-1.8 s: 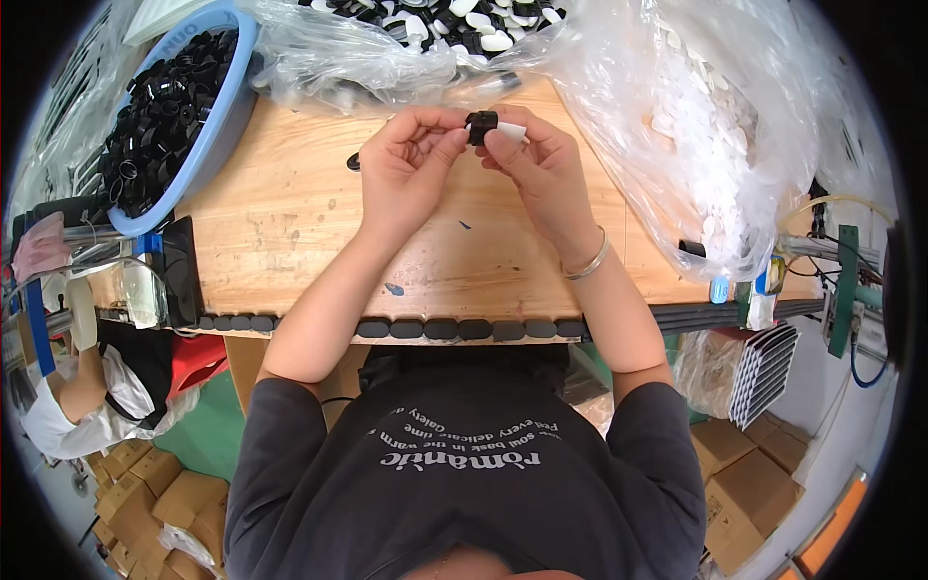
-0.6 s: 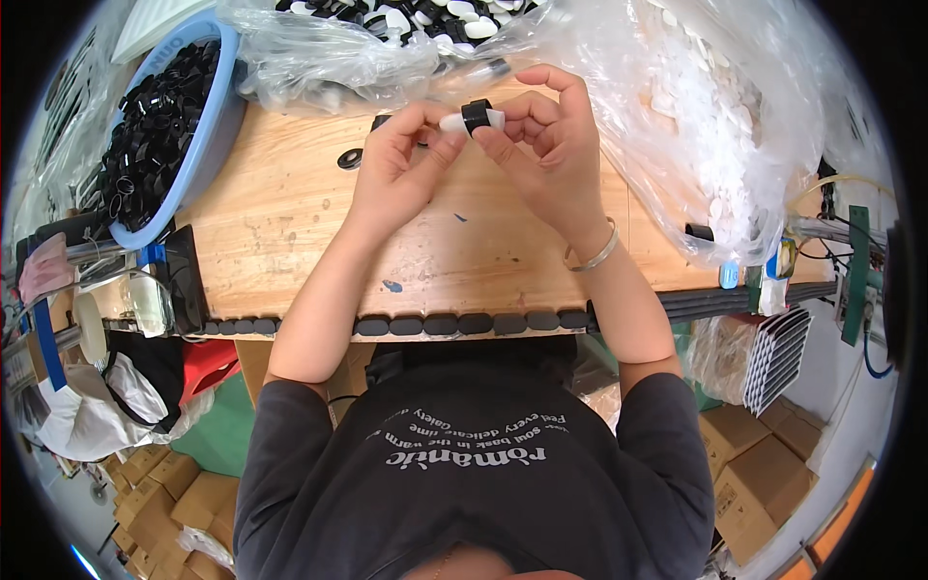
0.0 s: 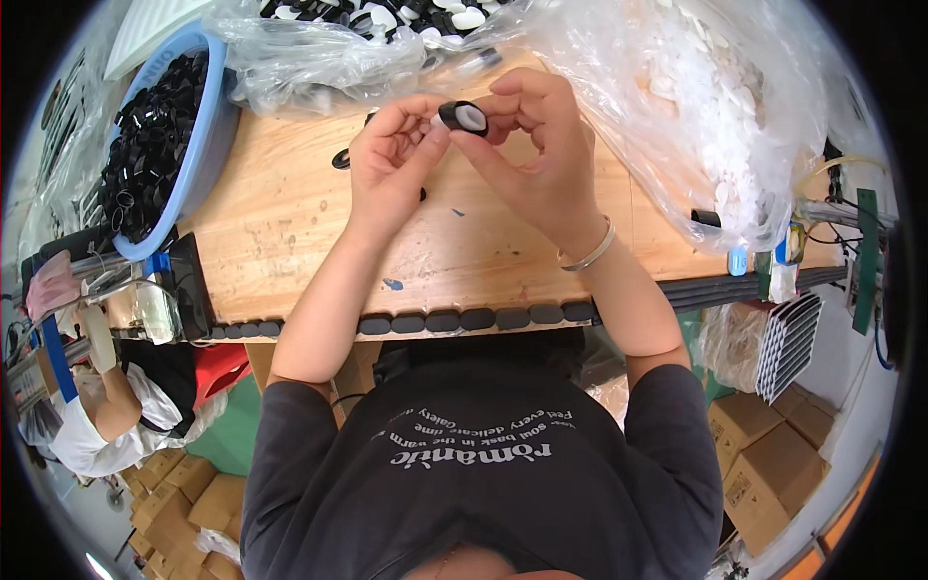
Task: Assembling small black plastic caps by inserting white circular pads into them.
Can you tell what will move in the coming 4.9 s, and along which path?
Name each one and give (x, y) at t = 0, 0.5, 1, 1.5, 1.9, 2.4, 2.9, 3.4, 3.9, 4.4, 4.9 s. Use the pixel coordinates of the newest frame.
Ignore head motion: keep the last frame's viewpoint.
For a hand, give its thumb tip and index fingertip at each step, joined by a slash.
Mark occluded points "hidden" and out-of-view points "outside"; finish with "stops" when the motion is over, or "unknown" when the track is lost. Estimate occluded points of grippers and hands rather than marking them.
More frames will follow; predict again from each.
black oval plastic cap: (461, 117) (460, 128) (456, 132) (459, 135) (458, 147) (460, 128) (457, 131) (460, 128) (461, 121) (461, 121) (436, 123)
white oblong plastic insert: (464, 117) (465, 127) (462, 131) (460, 136) (456, 146) (457, 127) (452, 130) (445, 133) (439, 137) (461, 123) (438, 123)
left hand: (440, 127)/(444, 109) (437, 132)/(440, 120) (441, 141)/(444, 130) (441, 144)/(447, 129) (433, 145)/(449, 132) (439, 139)/(440, 111) (441, 138)/(445, 114) (441, 138)/(448, 117) (447, 142)/(444, 134) (451, 143)/(444, 98) (447, 143)/(429, 97)
right hand: (460, 138)/(494, 85) (460, 147)/(481, 112) (458, 157)/(482, 109) (458, 152)/(474, 107) (457, 163)/(461, 121) (462, 149)/(477, 131) (466, 150)/(470, 128) (464, 150)/(467, 130) (461, 142)/(470, 126) (466, 142)/(468, 128) (464, 144)/(469, 116)

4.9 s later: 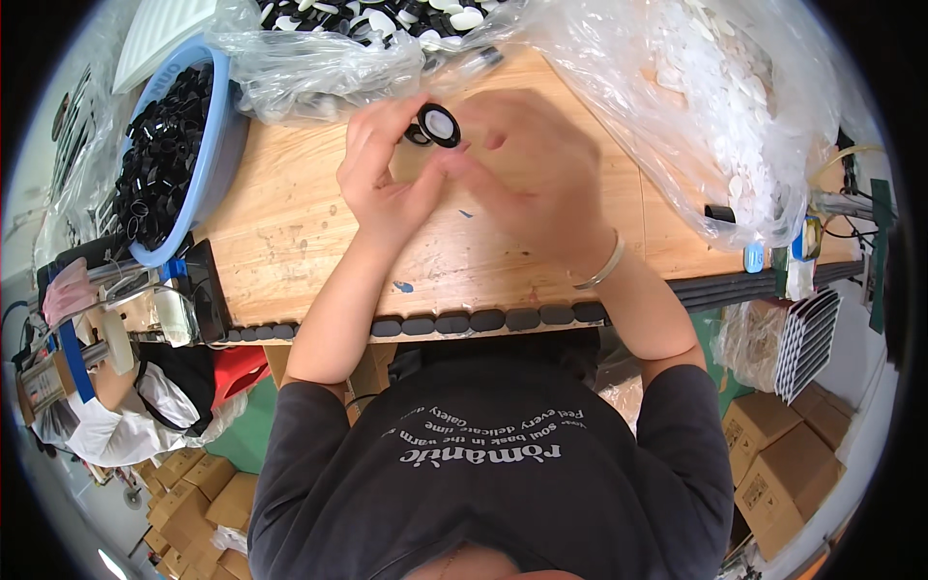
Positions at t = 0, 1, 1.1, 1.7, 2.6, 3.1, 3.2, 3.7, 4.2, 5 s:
black oval plastic cap: (438, 125) (433, 122) (432, 121) (455, 130) (469, 149) (455, 137) (458, 138) (462, 146) (458, 146) (433, 122)
white oblong plastic insert: (439, 125) (433, 122) (432, 121) (457, 131) (470, 147) hidden hidden hidden hidden hidden
translucent white pad: hidden hidden hidden hidden (500, 138) (456, 139) (458, 138) (464, 143) (451, 134) (433, 120)
left hand: (451, 144)/(428, 99) (447, 147)/(427, 101) (447, 147)/(427, 101) (466, 158)/(451, 108) (478, 163)/(449, 125) (458, 157)/(435, 117) (460, 156)/(437, 116) (462, 153)/(447, 121) (457, 156)/(445, 122) (453, 141)/(420, 103)
right hand: (464, 145)/(466, 117) (753, 76)/(749, 68) (759, 83)/(755, 75) (724, 171)/(728, 162) (496, 148)/(517, 139) (467, 170)/(472, 152) (466, 163)/(472, 134) (464, 155)/(457, 125) (452, 151)/(448, 135) (710, 56)/(710, 53)

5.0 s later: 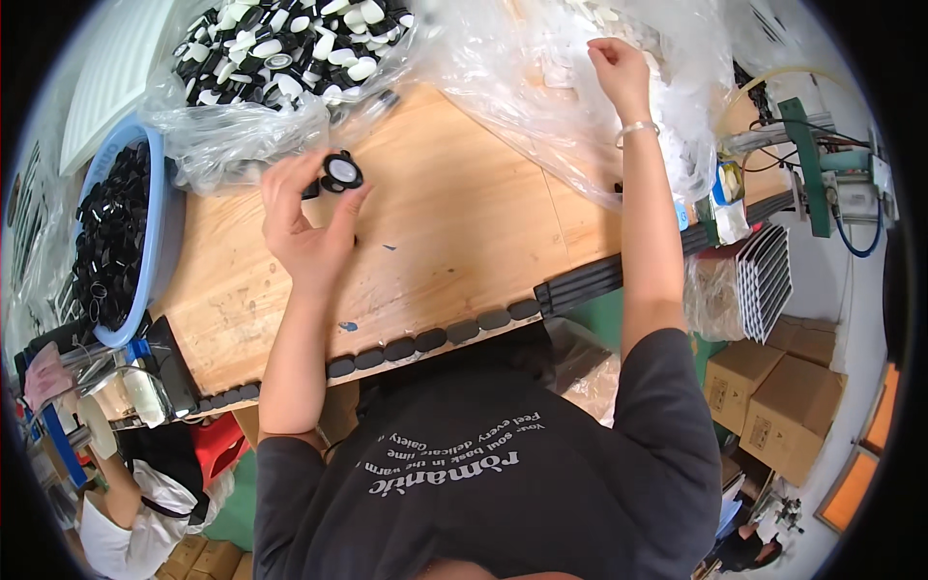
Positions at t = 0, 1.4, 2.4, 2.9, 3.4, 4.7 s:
black oval plastic cap: (342, 171) (371, 173) (383, 183) (385, 181) (357, 161) (381, 175)
translucent white pad: (342, 170) (372, 173) hidden hidden (357, 161) hidden
thin translucent oval pad: hidden (425, 190) (425, 190) (425, 190) (425, 190) (382, 172)
left hand: (363, 185)/(328, 156) (385, 190)/(360, 153) (388, 200)/(374, 159) (387, 198)/(375, 159) (376, 185)/(348, 146) (385, 195)/(371, 155)
right hand: (591, 45)/(592, 42) (421, 165)/(426, 160) (378, 184)/(374, 176) (374, 178)/(374, 173) (411, 133)/(406, 131) (392, 169)/(393, 160)

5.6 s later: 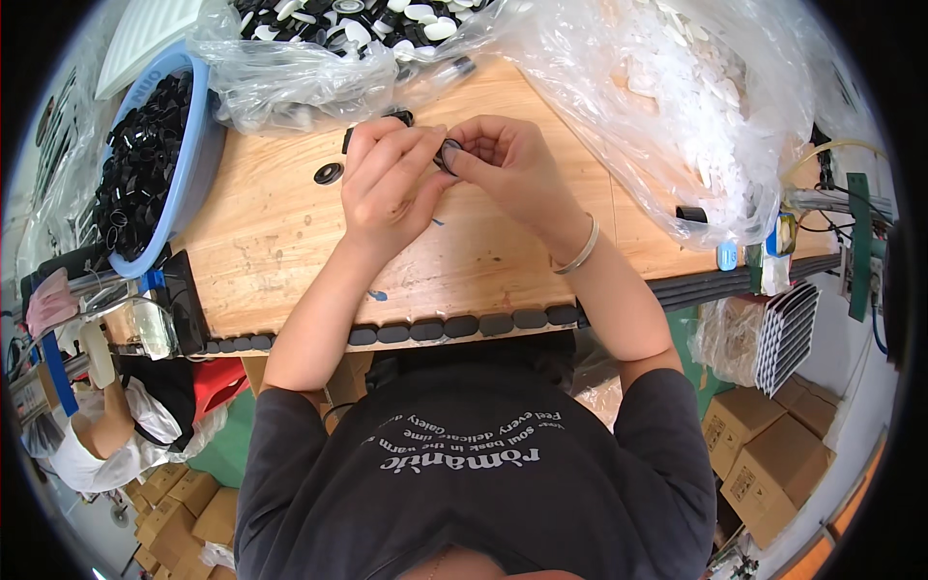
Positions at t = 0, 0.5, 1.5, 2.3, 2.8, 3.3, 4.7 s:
black oval plastic cap: (448, 157) (427, 133) (477, 118) hidden hidden hidden hidden
black oval plastic cap: hidden hidden (395, 206) (407, 201) (432, 155) (424, 145) (451, 116)
white oblong plastic insert: hidden hidden hidden hidden hidden (451, 138) (437, 124)
thin translucent oval pad: (450, 155) (427, 133) hidden hidden hidden hidden hidden
left hand: (446, 174)/(444, 133) (432, 158)/(420, 113) (412, 131)/(415, 125) (403, 212)/(410, 190) (434, 168)/(439, 140) (430, 158)/(422, 118) (419, 138)/(416, 139)
right hand: (440, 156)/(433, 144) (454, 156)/(437, 133) (463, 128)/(460, 120) (694, 63)/(699, 64) (708, 152)/(715, 148) (462, 144)/(455, 136) (451, 125)/(477, 84)

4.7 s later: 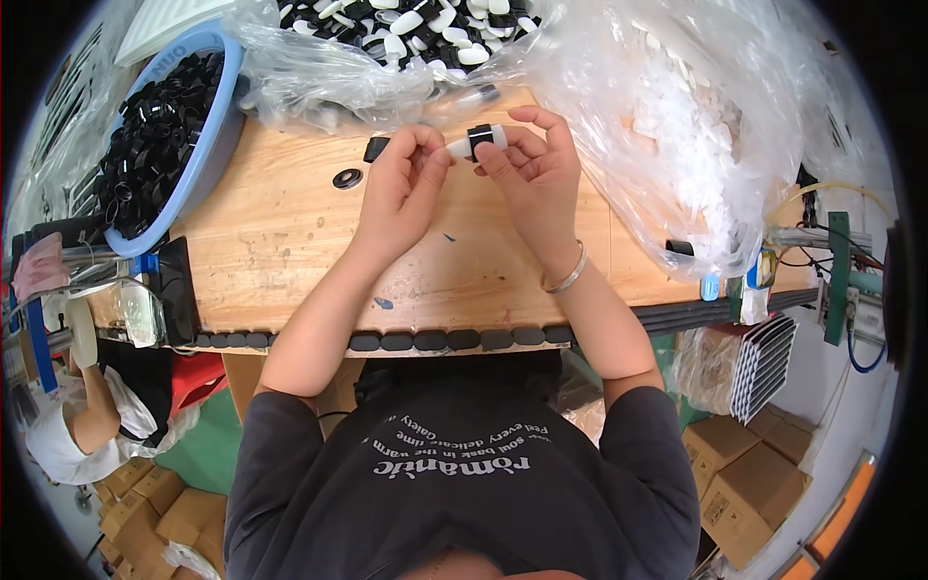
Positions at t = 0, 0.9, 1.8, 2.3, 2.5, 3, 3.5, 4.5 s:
black oval plastic cap: (481, 141) (475, 152) (467, 176) (465, 170) (462, 168) (461, 165) (460, 164) (416, 149)
white oblong plastic insert: (465, 146) (460, 161) (468, 176) (463, 172) (460, 169) (460, 165) (445, 159) (413, 149)
left hand: (446, 158)/(444, 158) (454, 172)/(455, 165) (442, 182)/(450, 169) (442, 178)/(453, 164) (449, 178)/(455, 166) (449, 172)/(453, 147) (449, 171)/(454, 162) (428, 160)/(410, 117)
right hand: (480, 150)/(507, 114) (473, 174)/(492, 144) (466, 190)/(476, 174) (463, 186)/(477, 169) (461, 182)/(478, 167) (466, 183)/(475, 171) (469, 183)/(470, 167) (599, 145)/(624, 126)

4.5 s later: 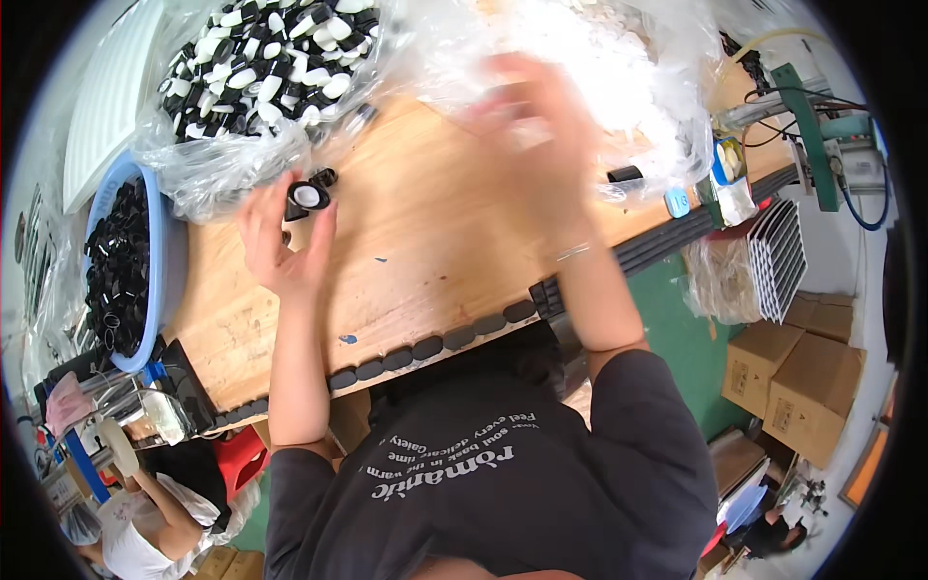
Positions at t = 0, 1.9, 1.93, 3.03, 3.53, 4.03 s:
black oval plastic cap: (307, 196) (357, 199) stops
left hand: (328, 199)/(290, 172) (370, 212)/(338, 182) (368, 212)/(336, 182) (368, 208)/(334, 178) (364, 210)/(334, 177) (360, 209)/(336, 175)
right hand: (475, 113)/(489, 82) (359, 205)/(367, 200) (361, 205)/(367, 200) (358, 203)/(353, 187) (348, 206)/(344, 198) (347, 199)/(345, 195)

